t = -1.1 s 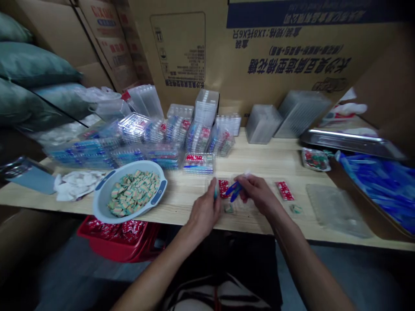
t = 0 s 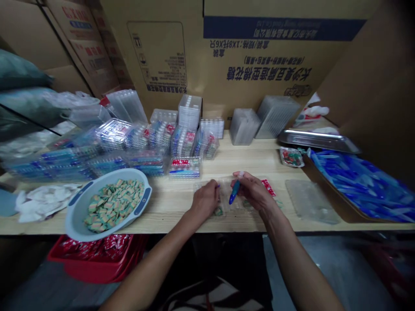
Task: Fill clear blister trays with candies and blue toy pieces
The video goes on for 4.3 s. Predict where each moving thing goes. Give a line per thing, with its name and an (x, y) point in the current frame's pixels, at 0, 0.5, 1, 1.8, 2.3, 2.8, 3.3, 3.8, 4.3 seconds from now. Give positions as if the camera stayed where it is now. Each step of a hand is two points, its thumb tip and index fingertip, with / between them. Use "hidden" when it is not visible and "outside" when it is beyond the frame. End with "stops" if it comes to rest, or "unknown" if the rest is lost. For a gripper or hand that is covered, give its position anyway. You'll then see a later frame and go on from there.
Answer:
blue toy piece: (207, 199) (197, 203) stops
blue toy piece: hidden (195, 183) (190, 187) (185, 179) (193, 185) (190, 180) (187, 183) (178, 176) (194, 196)
blue toy piece: (234, 191) (222, 198) (211, 187) (228, 178) (229, 176) (222, 175) (213, 184) (226, 172) (209, 185)
left hand: (217, 189)/(218, 190) (197, 184)/(197, 181) (188, 184)/(187, 191) (181, 181)/(181, 179) (191, 185)/(190, 183) (187, 182)/(186, 177) (179, 177)/(180, 184) (176, 182)/(173, 180) (193, 198)/(195, 194)
right hand: (236, 176)/(233, 174) (215, 188)/(209, 186) (220, 193)/(209, 189) (226, 173)/(220, 170) (228, 172)/(227, 165) (220, 171)/(218, 168) (214, 186)/(209, 185) (222, 171)/(220, 170) (211, 181)/(215, 178)

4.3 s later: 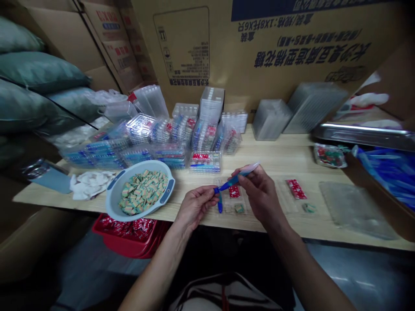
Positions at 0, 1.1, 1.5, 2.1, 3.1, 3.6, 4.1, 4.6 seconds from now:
clear blister tray with red candy packet: (296, 196) (296, 196) (296, 196) (296, 196) (296, 196) (296, 196) (290, 191) (265, 185)
blue toy piece: (217, 190) (205, 180) (206, 180) (260, 172) (244, 182) stops
blue toy piece: (235, 180) (271, 172) (250, 184) (315, 179) (295, 183) (283, 188) (281, 191) (256, 183)
left hand: (217, 191)/(217, 188) (205, 185)/(200, 178) (205, 184)/(201, 178) (266, 202)/(264, 185) (244, 207)/(250, 194) (245, 208)/(250, 191) (224, 209)/(222, 191) (229, 215)/(228, 196)
right hand: (238, 176)/(241, 173) (276, 176)/(275, 172) (257, 202)/(249, 191) (319, 188)/(308, 175) (314, 196)/(305, 183) (287, 202)/(288, 188) (278, 197)/(289, 181) (256, 189)/(266, 173)

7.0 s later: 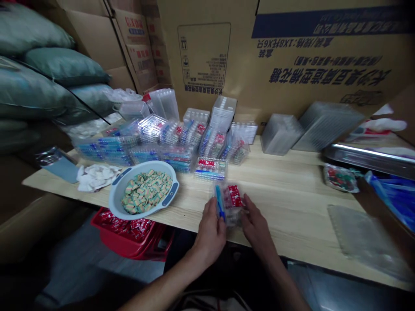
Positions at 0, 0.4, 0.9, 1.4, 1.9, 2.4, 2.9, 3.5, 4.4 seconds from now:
clear blister tray with red candy packet: (228, 209) (227, 209) (232, 213) (237, 224) (214, 169) hidden hidden hidden hidden
clear blister tray with red candy packet: (229, 201) (227, 203) (232, 209) (240, 218) (214, 163) (211, 164) stops
blue toy piece: (220, 201) (216, 202) (221, 211) (235, 227) (213, 171) hidden hidden hidden hidden
stack of empty clear trays: (365, 240) (365, 240) (365, 240) (365, 240) (365, 240) (365, 240) (365, 240) (365, 240) (338, 211)
left hand: (222, 218)/(219, 196) (216, 215)/(213, 200) (215, 192)/(218, 188) (219, 212)/(218, 205) (198, 167)/(193, 163) (205, 175)/(208, 164) (214, 179)/(217, 165) (211, 178)/(216, 162) (229, 211)/(233, 206)
right hand: (243, 211)/(244, 195) (240, 215)/(241, 202) (253, 221)/(252, 211) (260, 232)/(268, 220) (231, 165)/(235, 154) (223, 169)/(223, 157) (219, 175)/(216, 163) (226, 174)/(227, 159) (318, 218)/(342, 206)

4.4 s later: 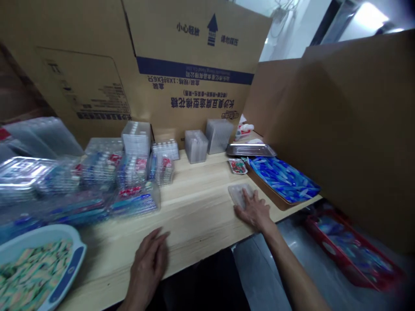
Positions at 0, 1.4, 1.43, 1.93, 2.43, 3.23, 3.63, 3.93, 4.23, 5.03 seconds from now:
stack of empty clear trays: (242, 195) (224, 208) (220, 212) (190, 235) (219, 205) (231, 200) (239, 202) (240, 198) stops
clear blister tray: hidden (198, 230) (198, 229) (204, 232) (204, 232) (208, 232) (198, 222) (204, 210) (203, 198) (206, 195)
clear blister tray: hidden hidden hidden hidden (156, 256) (179, 201) stops
left hand: (164, 246)/(169, 237) (182, 223)/(180, 220) (184, 223)/(181, 220) (179, 224)/(183, 231) (131, 248)/(131, 260) (217, 264)/(209, 235) (203, 245)/(199, 226) (210, 231)/(208, 213) (200, 214)/(202, 202) (201, 213)/(202, 202)
right hand: (236, 206)/(244, 190) (223, 215)/(227, 193) (220, 219)/(224, 196) (190, 246)/(191, 215) (218, 212)/(226, 192) (225, 207)/(235, 192) (220, 209)/(226, 196) (205, 208)/(202, 199) (204, 195)/(201, 184) (271, 169)/(270, 166)

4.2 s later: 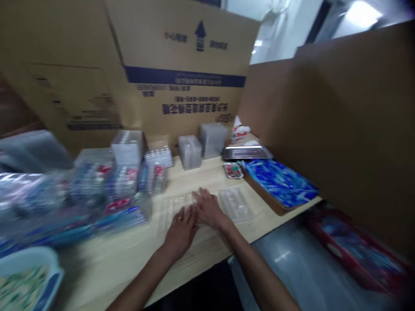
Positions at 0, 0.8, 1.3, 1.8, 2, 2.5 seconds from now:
right hand: (198, 204)/(196, 192) (269, 172)/(268, 169) unknown

